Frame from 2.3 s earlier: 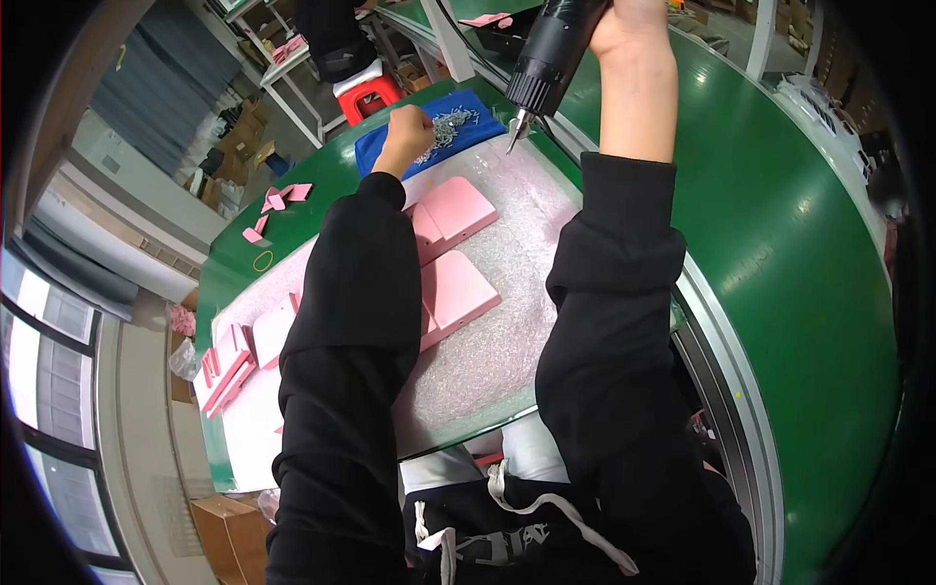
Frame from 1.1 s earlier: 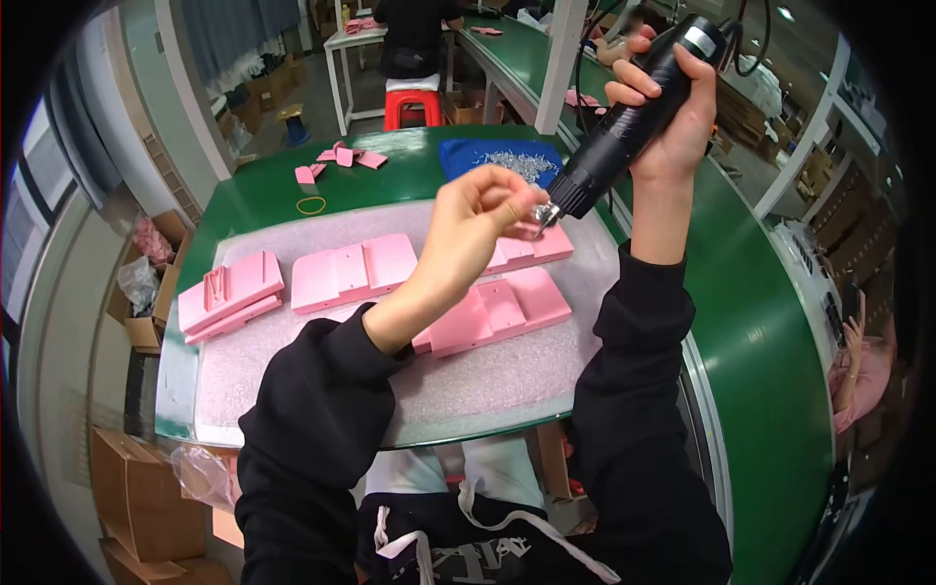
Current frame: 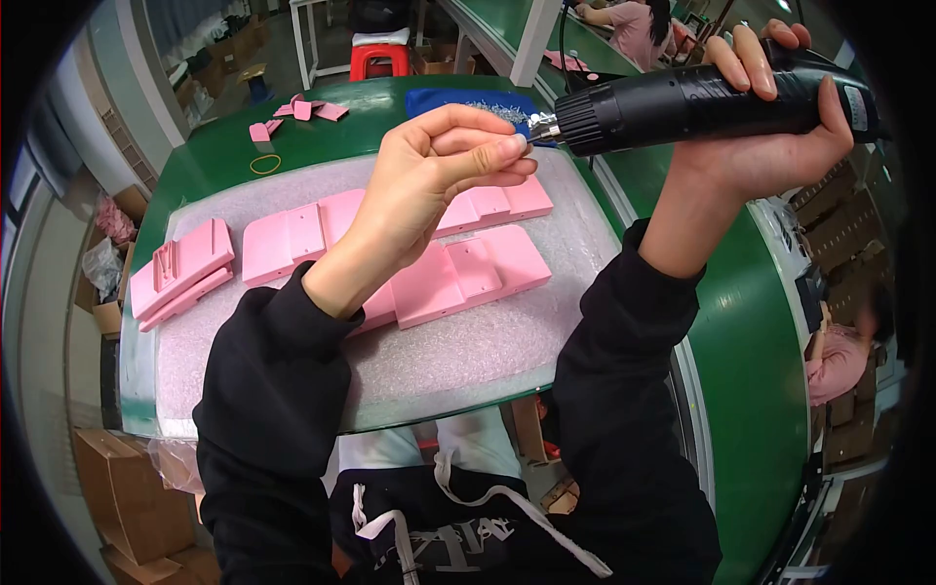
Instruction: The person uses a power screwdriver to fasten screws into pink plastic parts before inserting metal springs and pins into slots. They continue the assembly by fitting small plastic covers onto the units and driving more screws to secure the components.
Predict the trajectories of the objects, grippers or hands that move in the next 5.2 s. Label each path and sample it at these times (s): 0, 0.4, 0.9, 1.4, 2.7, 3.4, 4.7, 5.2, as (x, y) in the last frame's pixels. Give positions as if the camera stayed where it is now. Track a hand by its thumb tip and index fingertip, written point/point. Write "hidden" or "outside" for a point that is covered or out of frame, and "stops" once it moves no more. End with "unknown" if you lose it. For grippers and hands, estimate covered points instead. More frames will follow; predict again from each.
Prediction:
black power screwdriver: (695, 105) (621, 85) (531, 98) (505, 108) (540, 109) (549, 103) (452, 67) (463, 72)
pink plastic housing with cover: (490, 202) (490, 202) (485, 202) (483, 204) (490, 204) (478, 224) stops
bunch of small silver screws: (538, 129) hidden hidden hidden (499, 170) hidden (477, 142) (485, 153)
left hand: (509, 139)/(507, 123) (483, 175)/(445, 167) (483, 194)/(464, 184) (485, 199)/(487, 178) (486, 184)/(483, 151) (518, 163)/(506, 125) (473, 91)/(485, 103) (484, 100)/(492, 113)
right hand: (837, 117)/(793, 36) (654, 28)/(636, 7) (544, 39)/(535, 40) (492, 54)/(487, 48) (571, 35)/(547, 25) (600, 21)/(576, 27) (657, 219)/(659, 218) (611, 166)/(615, 156)

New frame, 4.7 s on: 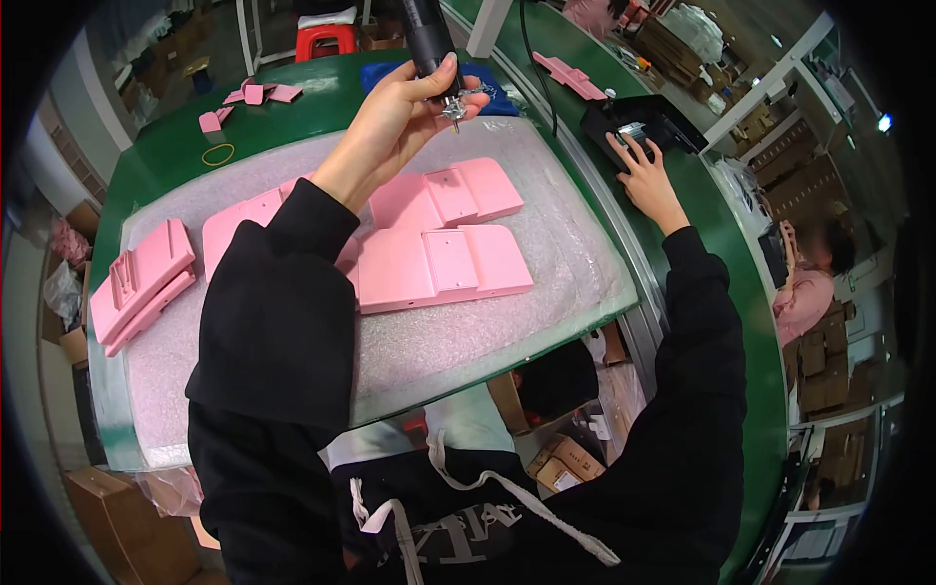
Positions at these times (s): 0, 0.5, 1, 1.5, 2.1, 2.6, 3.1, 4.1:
black power screwdriver: (427, 32) (439, 38) (445, 32) (457, 36) (529, 32) (577, 29) (610, 35) (614, 39)
bunch of small silver screws: (453, 110) (462, 121) (464, 125) (477, 129) (495, 84) (519, 69) (537, 67) (544, 72)
left hand: (451, 56)/(461, 69) (462, 66)/(467, 80) (465, 70)/(474, 78) (475, 70)/(487, 84) (508, 88)/(496, 70) (470, 47)/(465, 43) (504, 95)/(496, 71) (496, 77)/(483, 59)
right hand: (625, 182)/(627, 182) (589, 131)/(593, 122) (482, 125)/(500, 113) outside/(410, 21) outside outside outside (765, 22)/outside

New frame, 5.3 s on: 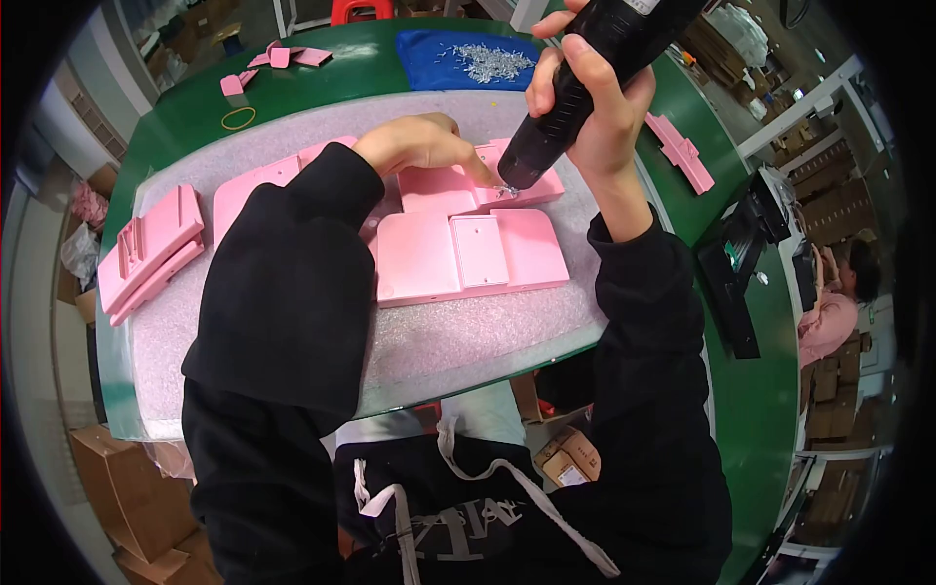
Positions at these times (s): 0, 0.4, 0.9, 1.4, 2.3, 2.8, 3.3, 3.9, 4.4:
black power screwdriver: (592, 73) (601, 91) (616, 90) (610, 104) (651, 45) (659, 59) (700, 56) (712, 66) (720, 99)
pink plastic housing with cover: (483, 184) (477, 183) (477, 181) (479, 182) (473, 115) (492, 179) stops
bunch of small silver screws: (506, 189) (499, 192) (489, 198) (477, 205) (529, 98) (556, 98) (569, 73) (573, 78) (572, 132)
left hand: (484, 187)/(455, 160) (485, 188)/(458, 168) (482, 184)/(455, 164) (482, 186)/(455, 168) (499, 138)/(508, 87) (537, 88)/(530, 93) (526, 78)/(525, 64) (527, 84)/(523, 61) (503, 119)/(496, 125)
right hand: (571, 41)/(571, 8) (574, 88)/(572, 39) (577, 102)/(564, 42) (617, 174)/(600, 89) (739, 24)/outside (779, 49)/outside unknown

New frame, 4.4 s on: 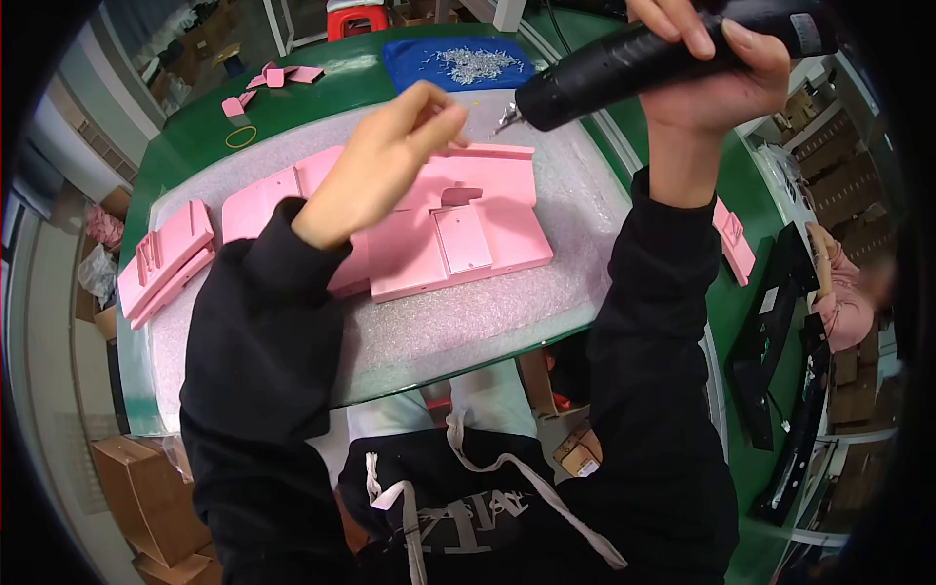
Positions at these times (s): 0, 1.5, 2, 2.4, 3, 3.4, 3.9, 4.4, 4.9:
black power screwdriver: (651, 58) (451, 159) (551, 146) (517, 163) (456, 121) (427, 66) (340, 17) (337, 51) (472, 61)
pink plastic housing with cover: (462, 243) (453, 277) (458, 270) (450, 263) stops
pink plastic housing with open slots: (733, 241) (733, 241) (733, 241) (733, 241) (747, 312) (702, 224) (186, 159) (205, 172) (205, 172)
bunch of small silver screws: (510, 116) hidden (437, 239) (487, 302) (449, 282) (420, 315) (358, 300) (348, 239) (418, 196)
left hand: (459, 114)/(459, 121) (457, 278)/(461, 243) (457, 270)/(455, 218) (481, 257)/(492, 225) (440, 232)/(462, 200) (409, 255)/(450, 197) (332, 234)/(377, 169) (324, 169)/(356, 112) (366, 176)/(407, 154)
right hand: (735, 41)/outside (513, 183)/(419, 88) (650, 138)/(616, 25) (558, 73)/(510, 69) (750, 354)/(759, 299) (726, 281)/(720, 216) (212, 183)/(222, 134) outside outside

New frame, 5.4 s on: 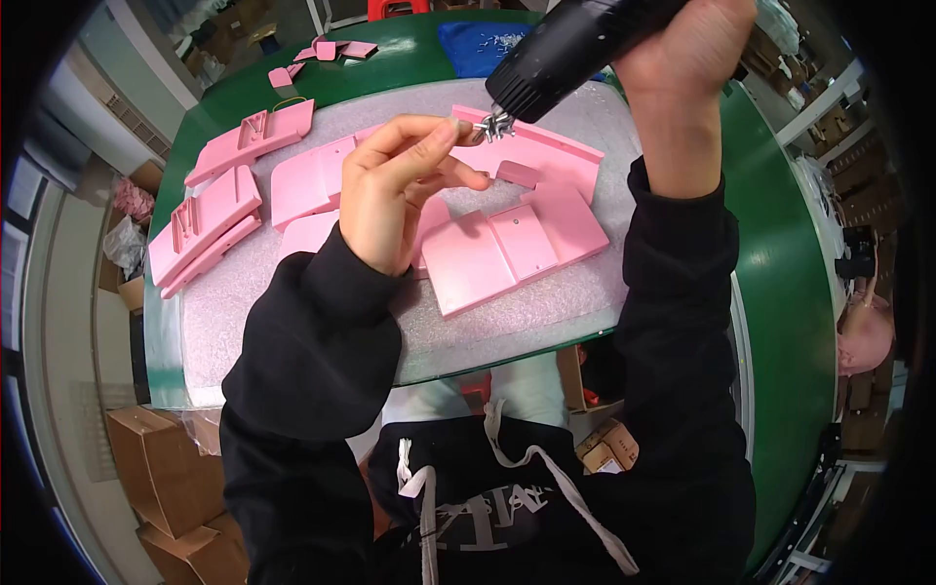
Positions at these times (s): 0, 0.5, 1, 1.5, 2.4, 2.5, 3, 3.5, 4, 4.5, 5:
black power screwdriver: (585, 37) (606, 30) (602, 48) (666, 140) (638, 182) (642, 187) (820, 139) (681, 55) (671, 59) (700, 62) (681, 59)
pink plastic housing with cover: (519, 246) (519, 246) (519, 246) (517, 249) (526, 253) (526, 252) (543, 158) (561, 180) stops
bunch of small silver screws: (496, 124) (487, 115) (478, 130) (555, 258) (488, 272) (534, 245) (685, 157) (608, 145) (518, 141) (530, 111) (503, 107)
left hand: (439, 127)/(459, 130) (434, 128)/(466, 129) (445, 135)/(474, 139) (518, 242)/(476, 224) (524, 249)/(482, 225) (525, 248)/(482, 224) (529, 147)/(516, 114) (523, 148)/(519, 131) (500, 119)/(504, 114) (458, 125)/(470, 120) (421, 120)/(468, 125)

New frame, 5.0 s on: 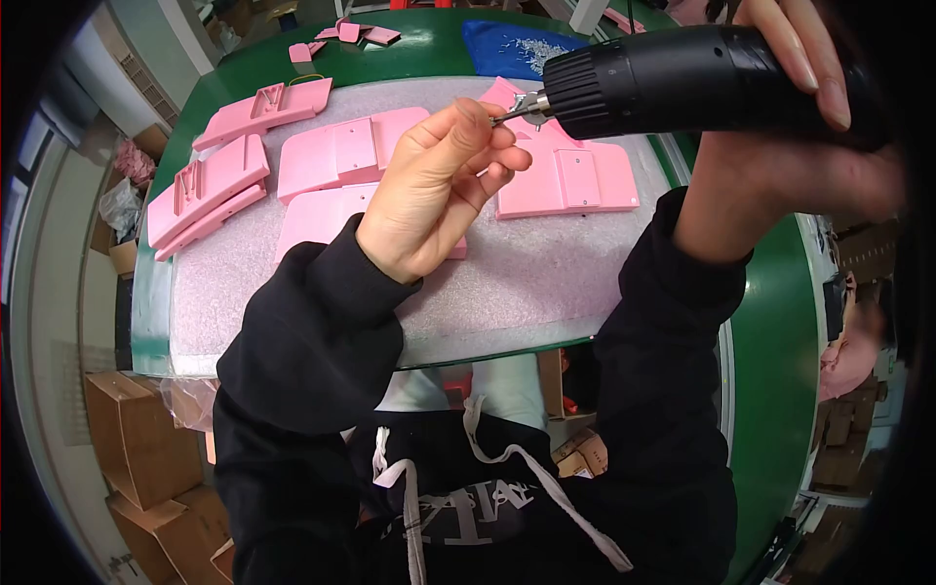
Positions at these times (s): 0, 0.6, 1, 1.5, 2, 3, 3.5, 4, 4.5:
black power screwdriver: (702, 82) (683, 81) (631, 89) (417, 112) (389, 116) (374, 130) (474, 79) (485, 86) (500, 83)
pink plastic housing with cover: (336, 219) (336, 219) (393, 248) (401, 261) (403, 264) (404, 271) (412, 259) stops
bunch of small silver screws: (528, 105) (509, 111) (470, 157) hidden hidden (322, 250) (390, 206) (396, 199) (398, 192)
left hand: (452, 105)/(495, 116) (386, 148)/(359, 122) (384, 254)/(329, 236) (402, 255)/(400, 215) (389, 247)/(414, 230) (389, 251)/(426, 228) (398, 226)/(387, 213) (373, 215)/(383, 207) (383, 212)/(387, 204)

